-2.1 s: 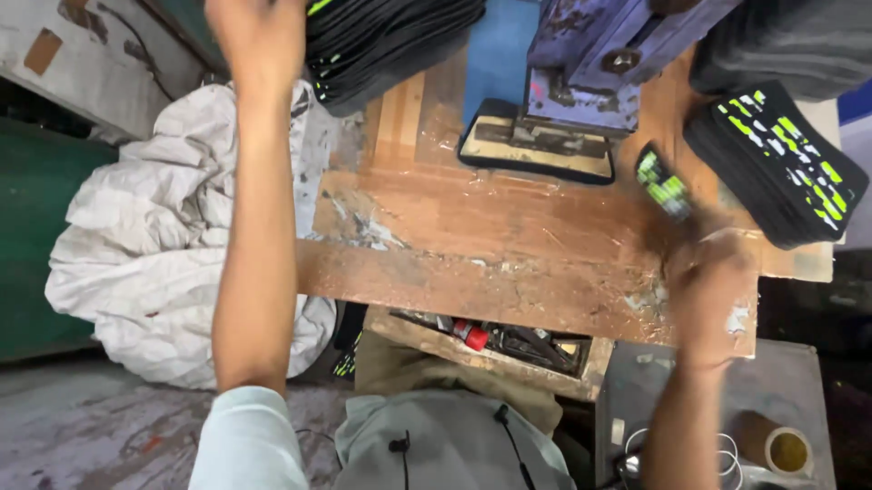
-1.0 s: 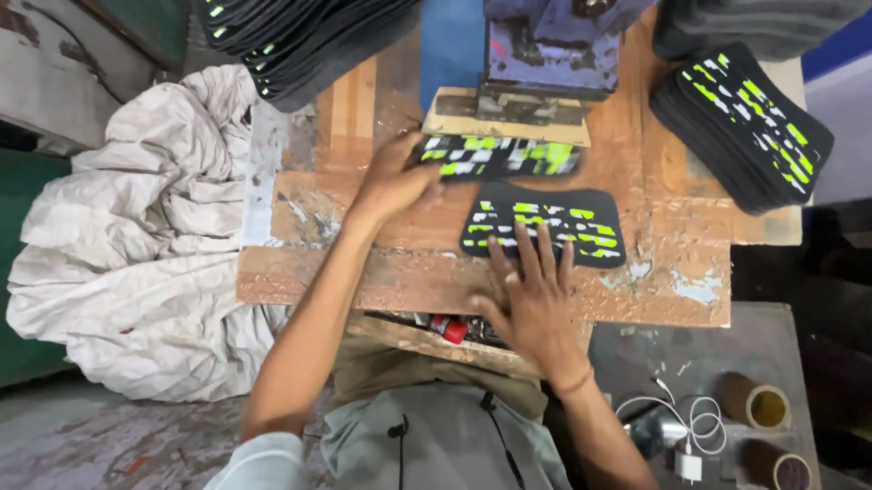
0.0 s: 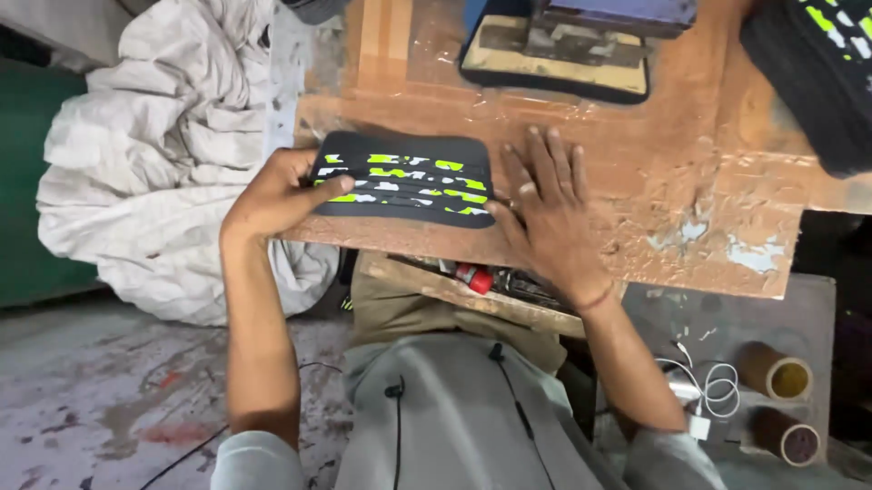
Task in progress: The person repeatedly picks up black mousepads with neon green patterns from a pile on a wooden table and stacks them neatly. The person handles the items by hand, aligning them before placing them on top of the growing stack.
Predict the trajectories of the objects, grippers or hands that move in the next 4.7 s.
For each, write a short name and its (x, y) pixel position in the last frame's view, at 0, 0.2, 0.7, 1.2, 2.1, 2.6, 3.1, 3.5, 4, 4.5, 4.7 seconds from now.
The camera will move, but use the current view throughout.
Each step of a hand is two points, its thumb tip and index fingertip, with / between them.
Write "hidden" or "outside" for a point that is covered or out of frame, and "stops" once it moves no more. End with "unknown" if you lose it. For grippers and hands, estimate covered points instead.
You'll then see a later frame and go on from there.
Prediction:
black pad with neon green pattern: (403, 180) (401, 192) outside outside outside outside hidden hidden hidden hidden hidden
black pad with neon green pattern: (552, 79) (552, 79) (552, 79) (552, 79) (572, 72) (419, 187) (425, 179) (416, 183) outside outside outside
black pad with neon green pattern: (834, 34) (834, 34) outside (725, 175) (669, 177) (639, 70) (570, 50) (574, 59) stops
black pad with neon green pattern: hidden hidden hidden outside outside outside outside outside outside (789, 52) (655, 184)
left hand: (352, 191)/(352, 186) (347, 196)/(351, 189) outside (408, 141)/(408, 94) (492, 85)/(487, 38) (357, 195)/(357, 193) (365, 186)/(368, 179) (363, 191)/(368, 180) outside (442, 127)/(439, 83) (455, 135)/(447, 100)
right hand: (489, 208)/(508, 148) (494, 226)/(511, 176) (788, 106)/outside (581, 223)/(614, 174) (541, 221)/(570, 168) (517, 138)/(558, 70) (492, 162)/(514, 99) (518, 220)/(532, 172) (546, 220)/(558, 178) (789, 121)/(808, 83) (624, 205)/(657, 159)

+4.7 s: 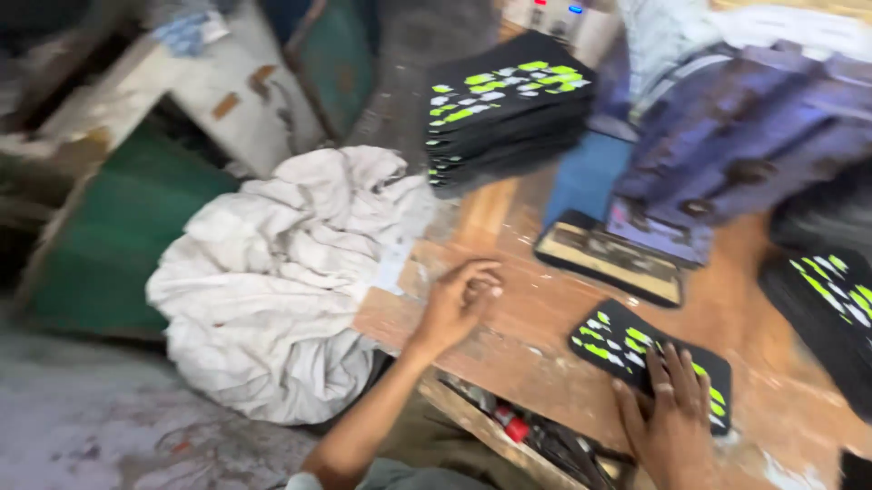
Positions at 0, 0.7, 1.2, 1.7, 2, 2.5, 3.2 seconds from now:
black pad with neon green pattern: (606, 269) (614, 269) (462, 312) (458, 313) (457, 319) (474, 165) (524, 84)
black pad with neon green pattern: (649, 365) (640, 356) (674, 316) (582, 267) (580, 277) (616, 300) (616, 300)
left hand: (494, 287)/(494, 261) (535, 257)/(535, 234) (390, 320)/(397, 310) (400, 308)/(403, 309) (401, 309)/(403, 306) (404, 187)/(398, 174) (495, 134)/(486, 40)
right hand: (622, 382)/(651, 349) (588, 373)/(617, 349) (573, 337)/(619, 300) (499, 290)/(526, 252) (495, 289)/(523, 253) (562, 371)/(564, 359) (578, 357)/(577, 354)

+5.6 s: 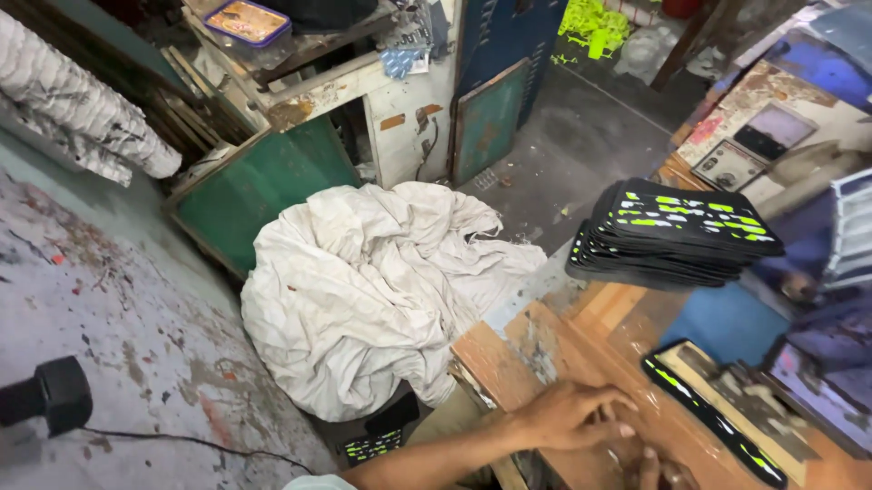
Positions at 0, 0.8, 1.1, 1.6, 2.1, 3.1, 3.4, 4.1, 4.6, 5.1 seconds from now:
left hand: (627, 438)/(633, 407) (682, 172)/(583, 35) (582, 237)/(464, 83) (556, 257)/(421, 114) (624, 265)/(509, 111) (614, 252)/(518, 120) (612, 256)/(513, 118) (613, 392)/(600, 406) (615, 444)/(601, 449) (616, 458)/(597, 445)
right hand: (655, 473)/(658, 469) (646, 478)/(649, 483) (641, 476)/(637, 477) (637, 468)/(636, 476) (637, 472)/(641, 481) (644, 478)/(644, 477) (644, 478)/(640, 484) (640, 474)/(633, 478) (645, 478)/(641, 487) (641, 477)/(639, 488)

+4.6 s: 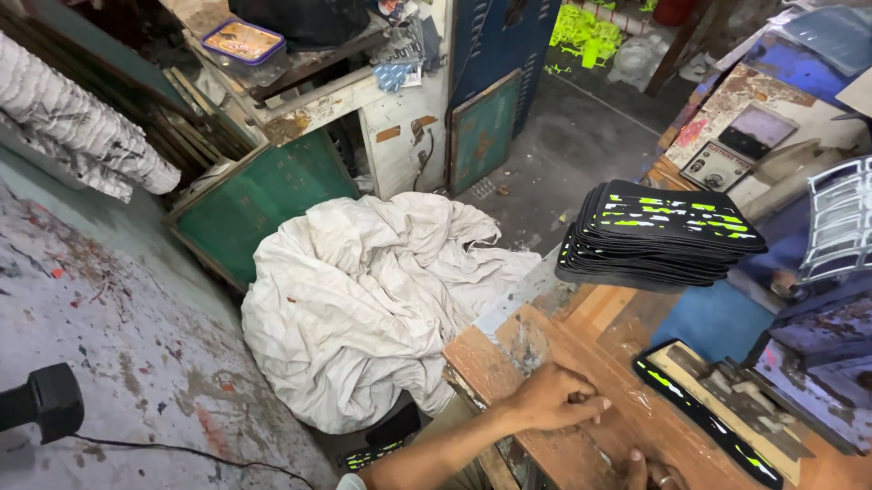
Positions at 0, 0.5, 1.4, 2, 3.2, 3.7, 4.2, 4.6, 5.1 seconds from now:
left hand: (602, 410)/(590, 417) (602, 423)/(585, 413) (604, 416)/(595, 403) (580, 419)/(586, 376) (576, 378)/(587, 349) (302, 389)/(173, 324) (618, 414)/(601, 400) (567, 379)/(577, 378) (558, 368)/(554, 364)
right hand: (636, 452)/(632, 461) (632, 452)/(631, 463) (635, 450)/(634, 459) (627, 455)/(631, 456) (622, 476)/(624, 476) unknown

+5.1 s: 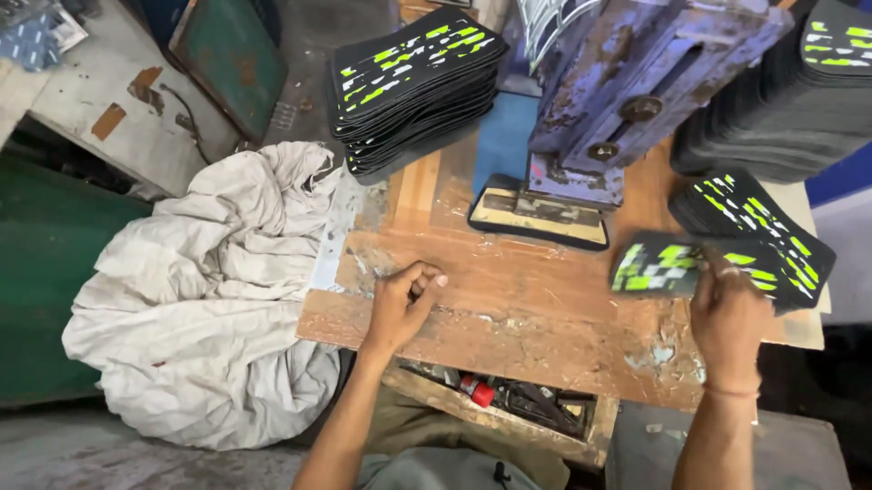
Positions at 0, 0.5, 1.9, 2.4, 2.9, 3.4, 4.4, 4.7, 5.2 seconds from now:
black pad with neon green pattern: (538, 225) (538, 225) (417, 311) (413, 317) (407, 218) (374, 98) stops
black pad with neon green pattern: (681, 265) (597, 305) (525, 230) (523, 228) (523, 228) (523, 228) (539, 227) (433, 288) (416, 307)
black pad with neon green pattern: (760, 229) (760, 229) (760, 229) (760, 229) (760, 229) (632, 289) (563, 304) (605, 283) (522, 239)
left hand: (442, 279)/(438, 277) (435, 276)/(430, 266) (374, 306)/(374, 308) (370, 310)/(372, 311) (351, 229)/(341, 234) (339, 160)/(321, 134) (479, 232)/(477, 209) (376, 308)/(387, 289) (369, 311)/(367, 314)
right hand: (704, 264)/(706, 248) (553, 340)/(570, 307) (456, 268)/(478, 224) (493, 339)/(504, 295) (564, 327)/(576, 290) (634, 322)/(643, 299) (516, 340)/(531, 307) (531, 335)/(561, 287) (455, 278)/(472, 235)

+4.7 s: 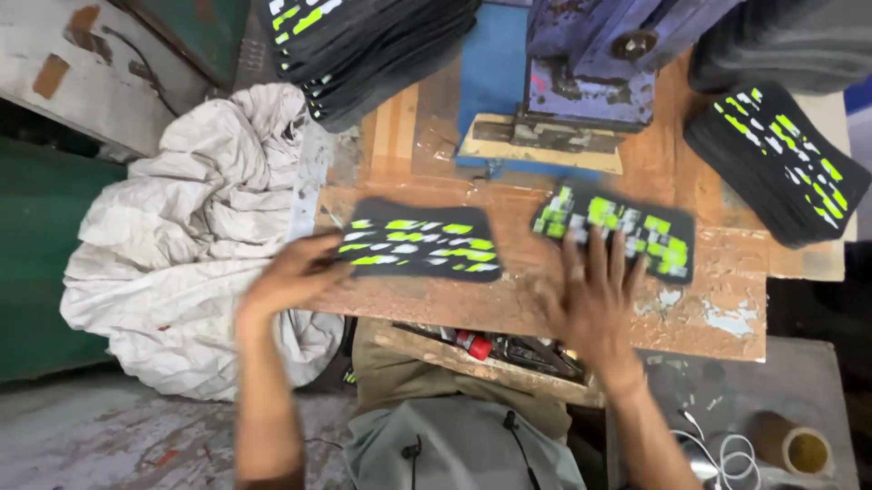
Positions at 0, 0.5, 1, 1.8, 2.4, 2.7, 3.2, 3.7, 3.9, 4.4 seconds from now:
black pad with neon green pattern: (417, 242) (399, 263) (398, 258) (388, 213) outside outside outside outside outside hidden
black pad with neon green pattern: (613, 229) (513, 183) (514, 177) (523, 166) (523, 166) (523, 166) (534, 167) (431, 237) (411, 259) (406, 253)
black pad with neon green pattern: (788, 152) (788, 152) (788, 152) (788, 152) (708, 169) (548, 256) (559, 251) (608, 230) (552, 171) (522, 167)
left hand: (362, 262)/(373, 240) (355, 265)/(354, 268) (358, 262)/(356, 260) (348, 229)/(350, 220) (252, 85)/(212, 53) (411, 231)/(406, 201) (467, 172)/(445, 129) (371, 252)/(380, 227) (362, 259)/(354, 263) (363, 257)/(358, 255)
right hand: (530, 285)/(564, 231) (446, 226)/(464, 177) (445, 217)/(462, 174) (500, 295)/(510, 255) (726, 220)/(732, 200) (535, 291)/(553, 259) (518, 286)/(534, 257) (519, 287)/(557, 233) (477, 219)/(505, 164) (470, 247)/(484, 196)

